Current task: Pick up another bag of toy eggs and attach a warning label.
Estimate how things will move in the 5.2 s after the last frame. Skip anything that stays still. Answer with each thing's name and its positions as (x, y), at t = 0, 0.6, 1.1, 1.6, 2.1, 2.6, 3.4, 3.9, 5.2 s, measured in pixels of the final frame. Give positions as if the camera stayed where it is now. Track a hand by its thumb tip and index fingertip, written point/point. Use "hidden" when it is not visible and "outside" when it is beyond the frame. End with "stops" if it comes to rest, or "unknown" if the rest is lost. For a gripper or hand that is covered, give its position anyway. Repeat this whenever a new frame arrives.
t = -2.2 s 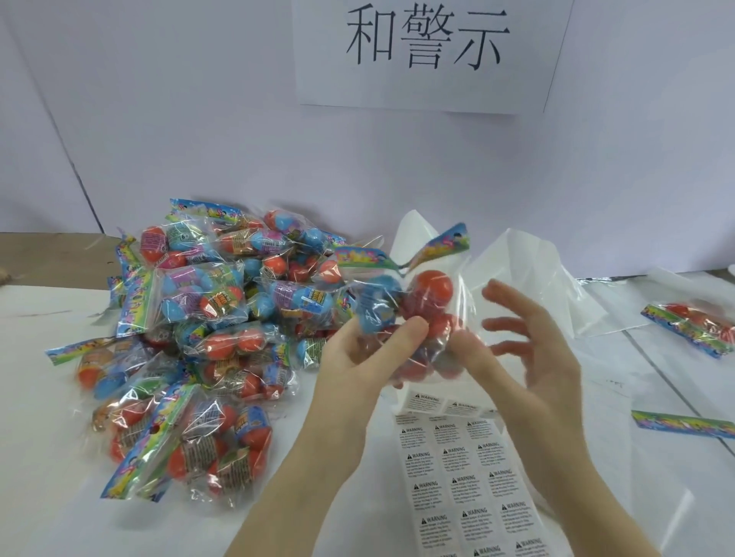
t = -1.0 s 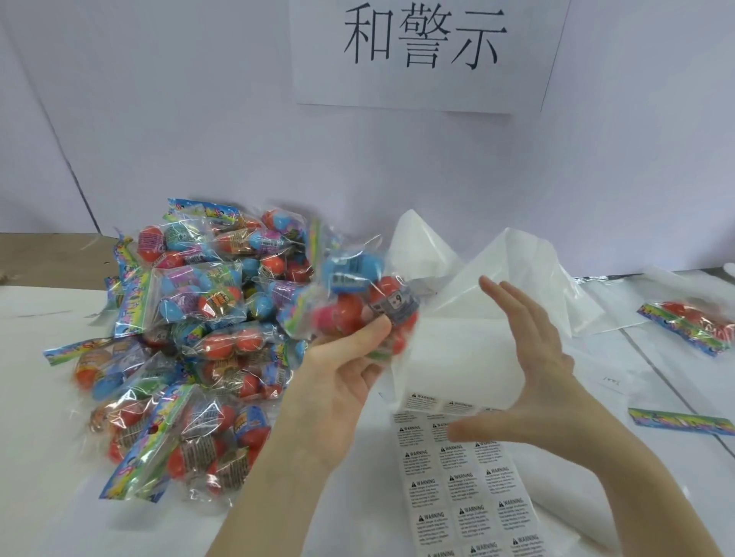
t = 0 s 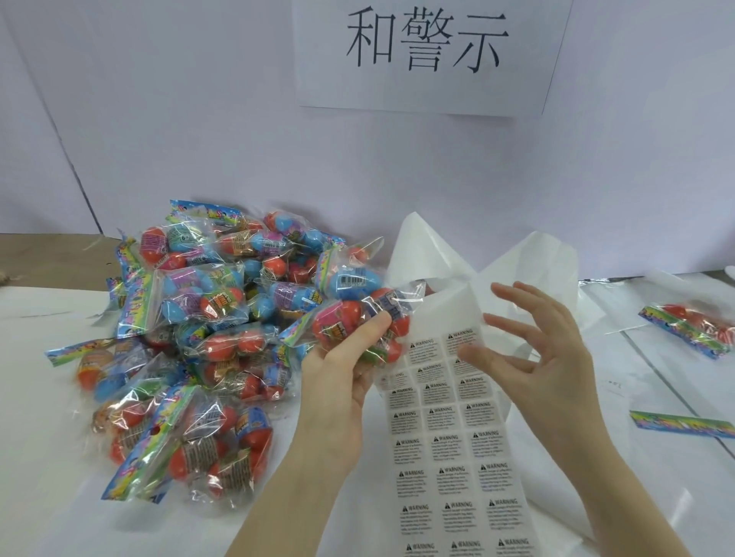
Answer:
bag of red and blue toy eggs: (354, 312) (356, 312) (361, 312) (356, 310) (356, 309) (351, 310) (387, 313) (404, 330) (398, 329)
sheet of warning labels: (446, 436) (441, 444) (444, 443) (444, 440) (444, 441) (443, 440) (445, 481) stops
small white warning label: (462, 341) (461, 351) (463, 351) (460, 346) (461, 347) (457, 346) (510, 271) (506, 284) (454, 356)
left hand: (391, 324)/(389, 304) (392, 323)/(387, 303) (401, 326)/(402, 307) (396, 322)/(395, 302) (396, 323)/(396, 303) (389, 320)/(385, 302) (423, 352)/(428, 339) (428, 391)/(427, 355) (431, 360)/(427, 357)
right hand: (460, 358)/(488, 291) (455, 357)/(466, 329) (458, 354)/(468, 339) (462, 346)/(464, 331) (463, 349)/(461, 332) (464, 348)/(463, 345) (448, 358)/(505, 284) (465, 356)/(508, 290) (469, 360)/(464, 346)

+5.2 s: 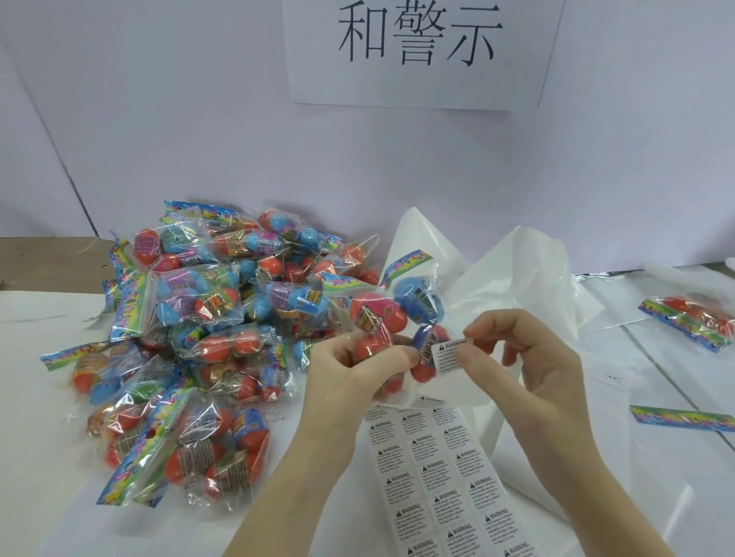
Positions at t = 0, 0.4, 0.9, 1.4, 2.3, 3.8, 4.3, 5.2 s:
bag of red and blue toy eggs: (394, 327) (394, 326) (394, 322) (404, 326) (408, 322) (422, 315) (446, 303) (455, 301)
small white warning label: (449, 355) (444, 352) (436, 343) (439, 355) (443, 362) (467, 340) (489, 331) hidden
left hand: (428, 358)/(423, 356) (428, 355)/(427, 354) (418, 356)/(425, 360) (466, 365)/(435, 352) (438, 367)/(431, 348) (387, 301)/(449, 324) (437, 327)/(440, 318) (415, 331)/(434, 327)
right hand: (464, 359)/(459, 344) (454, 358)/(452, 335) (436, 354)/(449, 299) (441, 346)/(420, 336) (471, 332)/(453, 341) (466, 341)/(454, 313) (493, 322)/(472, 299) (503, 314)/(477, 296)

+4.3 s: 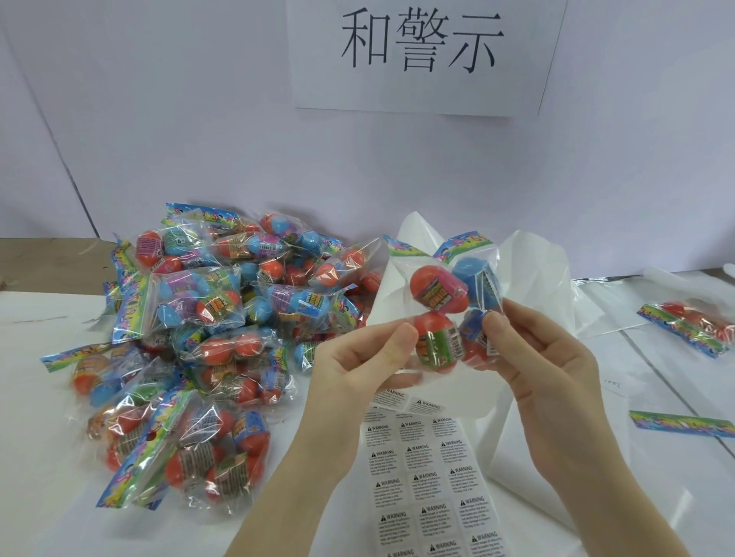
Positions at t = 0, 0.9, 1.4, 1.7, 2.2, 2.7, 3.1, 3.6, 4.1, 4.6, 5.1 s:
bag of red and blue toy eggs: (448, 308) (457, 306) (449, 308) (453, 304) (447, 304) (448, 307) (396, 314) (427, 343) (484, 304) (412, 317) (446, 316)
small white warning label: (490, 335) hidden hidden hidden hidden hidden hidden hidden hidden (450, 344) hidden
left hand: (438, 331)/(442, 322) (417, 335)/(435, 331) (403, 330)/(405, 337) (394, 318)/(404, 335) (419, 318)/(426, 335) (452, 348)/(468, 320) (399, 317)/(407, 321) (462, 358)/(452, 345) (438, 323)/(431, 312) (421, 342)/(429, 336) (410, 318)/(403, 305)
right hand: (494, 327)/(473, 304) (505, 319)/(478, 301) (489, 328)/(481, 296) (494, 330)/(482, 296) (476, 332)/(491, 296) (459, 330)/(476, 304) (443, 354)/(461, 318) (429, 383)/(418, 365) (447, 329)/(484, 304) (503, 320)/(484, 311) (440, 366)/(443, 353)

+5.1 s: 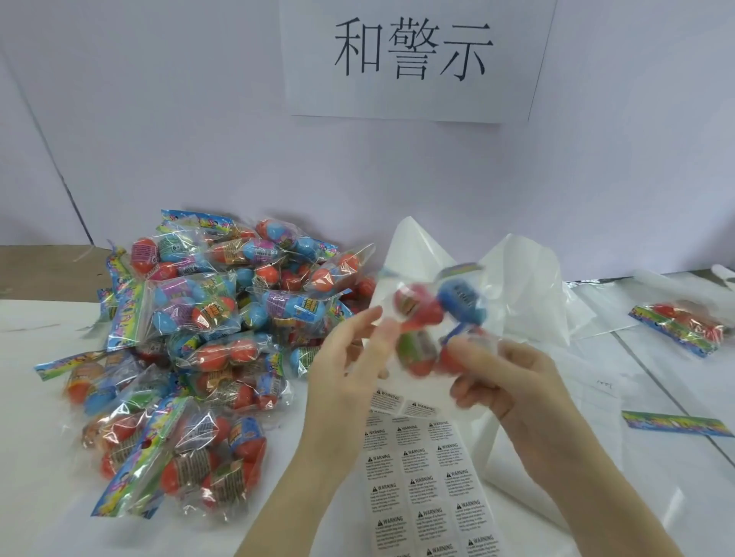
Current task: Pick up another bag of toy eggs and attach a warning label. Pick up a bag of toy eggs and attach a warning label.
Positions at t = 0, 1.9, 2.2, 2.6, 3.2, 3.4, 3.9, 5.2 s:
bag of red and blue toy eggs: (439, 319) (673, 358) stops
bag of red toy eggs: (195, 458) (438, 326) (434, 323) (435, 352) (438, 362) (379, 315) (374, 314) (355, 288)
left hand: (404, 322)/(398, 309) (444, 312)/(371, 247) (435, 339)/(427, 341) (459, 354)/(445, 363) (453, 375)/(439, 366) (412, 338)/(397, 341) (381, 332)/(388, 331) (401, 338)/(399, 327)
right hand: (434, 369)/(437, 356) (478, 329)/(431, 334) (437, 347)/(432, 345) (437, 378)/(422, 371) (477, 329)/(446, 326) (535, 299)/(499, 290) (509, 327)/(542, 268) (434, 367)/(426, 344)

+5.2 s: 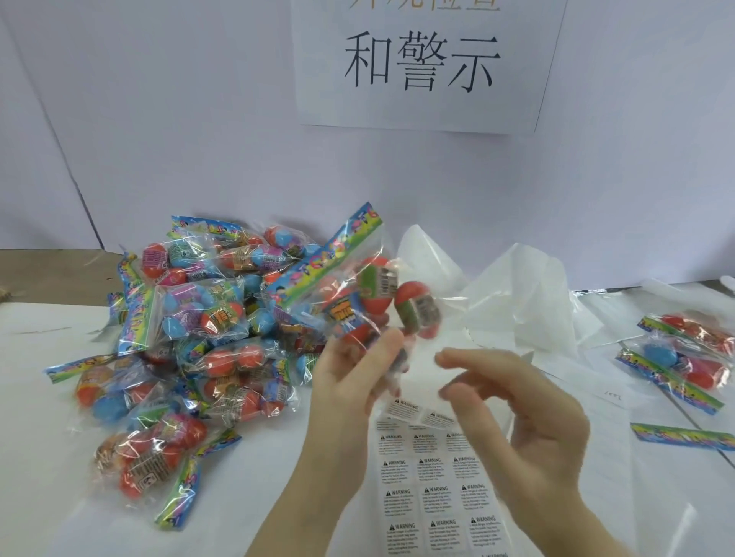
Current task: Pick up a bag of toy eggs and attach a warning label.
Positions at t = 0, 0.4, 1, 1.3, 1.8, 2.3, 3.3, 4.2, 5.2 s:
bag of red toy eggs: (365, 296) (389, 317) (402, 326) (407, 336) (404, 313) (411, 314) (397, 330) (407, 326) (401, 325)
left hand: (409, 346)/(408, 335) (409, 369)/(417, 352) (427, 361)/(432, 366) (435, 376)/(431, 376) (424, 346)/(445, 346) (430, 355)/(458, 345) (415, 342)/(458, 350) (435, 359)/(465, 385) (425, 360)/(474, 371)
right hand: (443, 376)/(435, 353) (452, 355)/(456, 326) (465, 347)/(469, 333) (476, 354)/(444, 354) (421, 367)/(428, 344) (443, 354)/(446, 343) (447, 355)/(450, 354) stops

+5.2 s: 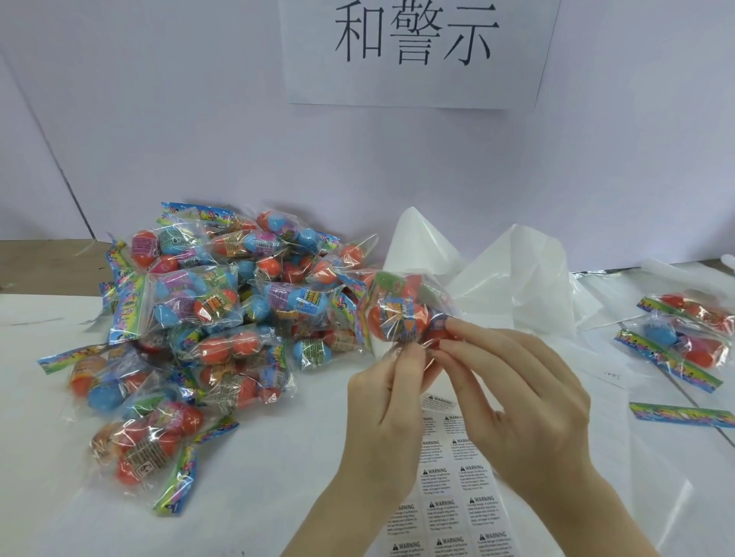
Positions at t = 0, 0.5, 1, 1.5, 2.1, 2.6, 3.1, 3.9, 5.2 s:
bag of red toy eggs: (397, 308) (400, 309) (398, 319) (389, 315) (400, 313) (401, 308) (382, 301) (378, 303) (391, 317)
left hand: (422, 343)/(472, 353) (411, 343)/(464, 342) (405, 319)/(456, 345) (413, 321)/(456, 340) (422, 327)/(466, 354) (419, 330)/(459, 360) (404, 321)/(441, 332) (406, 325)/(435, 339) (417, 324)/(447, 332)
right hand: (449, 340)/(443, 336) (454, 332)/(450, 289) (446, 345)/(438, 336) (450, 340)/(449, 337) (458, 334)/(463, 345) (454, 342)/(452, 349) (459, 337)/(455, 338) (445, 343)/(443, 329) (449, 347)/(444, 341)

